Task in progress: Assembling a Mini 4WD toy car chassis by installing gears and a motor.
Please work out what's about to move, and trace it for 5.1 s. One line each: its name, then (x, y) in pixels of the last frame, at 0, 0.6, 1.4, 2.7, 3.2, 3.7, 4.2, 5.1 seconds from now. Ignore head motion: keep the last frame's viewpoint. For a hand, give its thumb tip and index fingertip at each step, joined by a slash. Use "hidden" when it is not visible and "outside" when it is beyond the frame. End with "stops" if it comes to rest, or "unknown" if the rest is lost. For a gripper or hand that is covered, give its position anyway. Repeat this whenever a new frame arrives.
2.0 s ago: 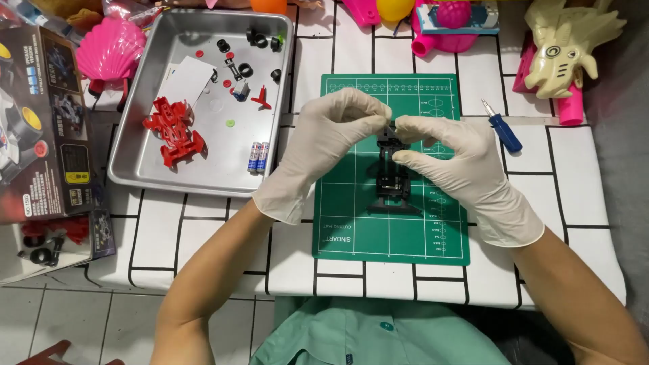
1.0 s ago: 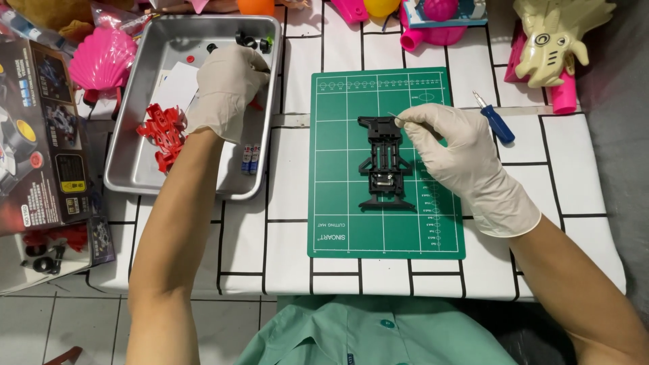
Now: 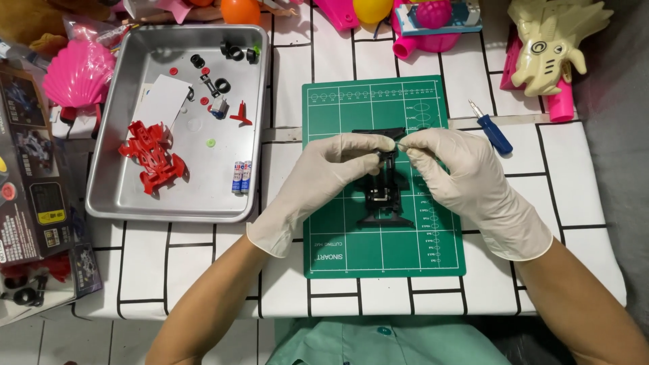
black wheel hub: (384, 155) (375, 152) (374, 159) (373, 165) stops
thin metal axle: (398, 145) (387, 154) (385, 160) (384, 163) (386, 163) (383, 162) hidden hidden
left hand: (383, 161)/(391, 141) (380, 159)/(380, 133) (386, 169)/(383, 140) (382, 171)/(385, 142) (380, 171)/(384, 141) (380, 170)/(382, 146) (382, 167)/(386, 142) (379, 172)/(382, 146)
right hand: (411, 146)/(403, 144) (397, 158)/(392, 155) (397, 162)/(390, 159) (397, 170)/(389, 176) (396, 163)/(390, 160) (406, 161)/(396, 163) (394, 166)/(385, 162) (393, 165)/(385, 164)

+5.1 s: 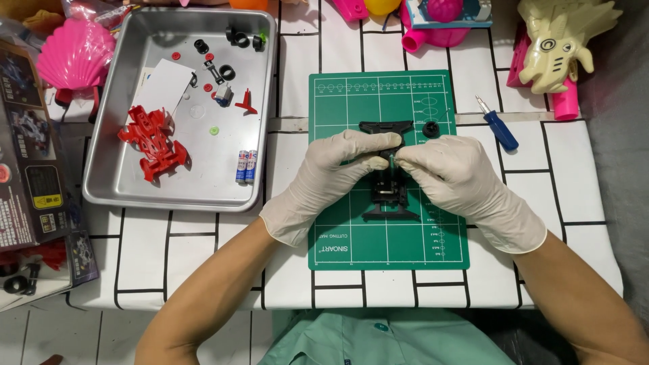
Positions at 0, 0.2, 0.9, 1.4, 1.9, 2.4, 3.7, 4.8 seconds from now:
right hand: (402, 156)/(395, 155) (415, 149)/(399, 143) (401, 159)/(393, 156) (400, 157)/(389, 162) (405, 152)/(395, 153) (404, 154)/(396, 157) (398, 157)/(392, 155) (397, 161)/(390, 158)

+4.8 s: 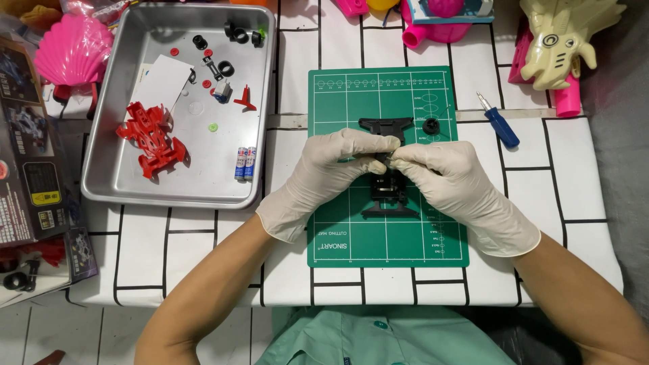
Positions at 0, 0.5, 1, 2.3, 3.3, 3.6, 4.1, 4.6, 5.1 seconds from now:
black wheel hub: (382, 157) (382, 159) (383, 157) (386, 163) (393, 160) (390, 161) (405, 139) stops
black rubber tire: (225, 69) (225, 69) (225, 69) (225, 69) (225, 69) (225, 69) (270, 84) (317, 99) (364, 114)
left hand: (388, 166)/(393, 136) (386, 165)/(396, 139) (389, 167)/(396, 140) (394, 175)/(395, 142) (394, 159)/(407, 148) (392, 163)/(402, 157) (227, 67)/(223, 42) (214, 77)/(219, 70) (371, 132)/(375, 96)
right hand: (396, 159)/(390, 156) (398, 161)/(390, 168) (396, 157)/(388, 158) (408, 154)/(389, 150) (396, 154)/(402, 162) (391, 156)/(397, 163) (408, 143)/(408, 140) (409, 149)/(407, 142) (406, 142)/(404, 144)

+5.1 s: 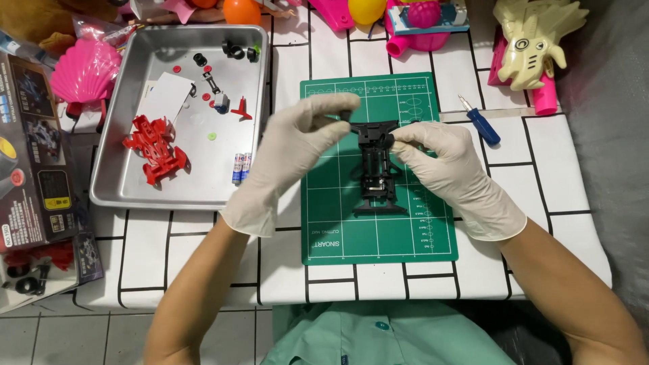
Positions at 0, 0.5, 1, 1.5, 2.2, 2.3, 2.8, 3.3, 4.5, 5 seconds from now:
black wheel hub: (386, 141) (382, 151) (378, 157) stops
black rubber tire: (346, 115) (366, 148) (365, 153) (368, 156) (368, 158) (368, 158) (371, 159) stops
left hand: (354, 131)/(355, 98) (378, 156)/(378, 129) (375, 160)/(373, 135) (377, 166)/(375, 137) (377, 167)/(375, 140) (377, 166)/(375, 139) (376, 165)/(375, 138) (378, 169)/(375, 140) (378, 174)/(375, 146) (379, 167)/(378, 137)
right hand: (388, 140)/(386, 143) (386, 150)/(384, 152) (378, 159)/(377, 156) (382, 159)/(381, 163) (382, 161)/(379, 166) (382, 161)/(379, 167) (385, 165)/(380, 169) (383, 162)/(379, 163) (382, 159)/(376, 162) (386, 160)/(384, 166)

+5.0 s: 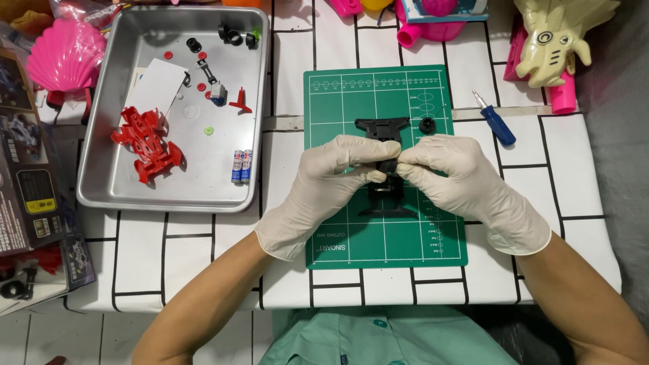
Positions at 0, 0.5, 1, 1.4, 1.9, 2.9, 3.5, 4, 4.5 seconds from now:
right hand: (399, 164)/(396, 170) (400, 164)/(392, 164) (399, 163)/(392, 164) (399, 165)/(399, 170) (399, 158)/(390, 161) (397, 161)/(388, 161) (406, 151)/(394, 157) (401, 153)/(403, 166) (405, 152)/(416, 170)

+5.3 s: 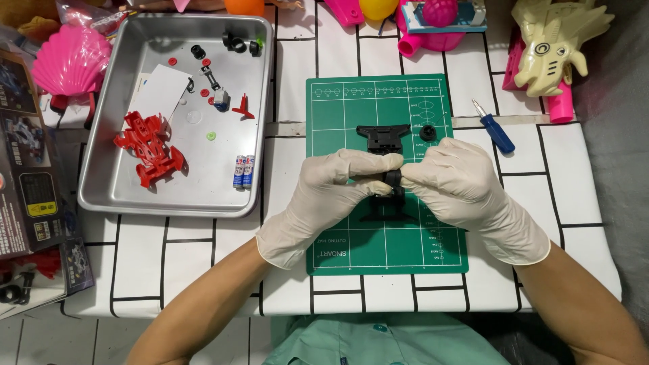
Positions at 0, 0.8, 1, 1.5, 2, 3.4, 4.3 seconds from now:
left hand: (398, 185)/(394, 156) (393, 181)/(391, 153) (399, 186)/(393, 158) (394, 187)/(392, 161) (390, 185)/(392, 165) (389, 172)/(394, 150) (389, 181)/(401, 158)
right hand: (403, 166)/(396, 170) (395, 174)/(391, 177) (397, 165)/(402, 178) (412, 168)/(406, 176) (415, 170)/(404, 175) (399, 170)/(399, 181) (400, 173)/(403, 183)

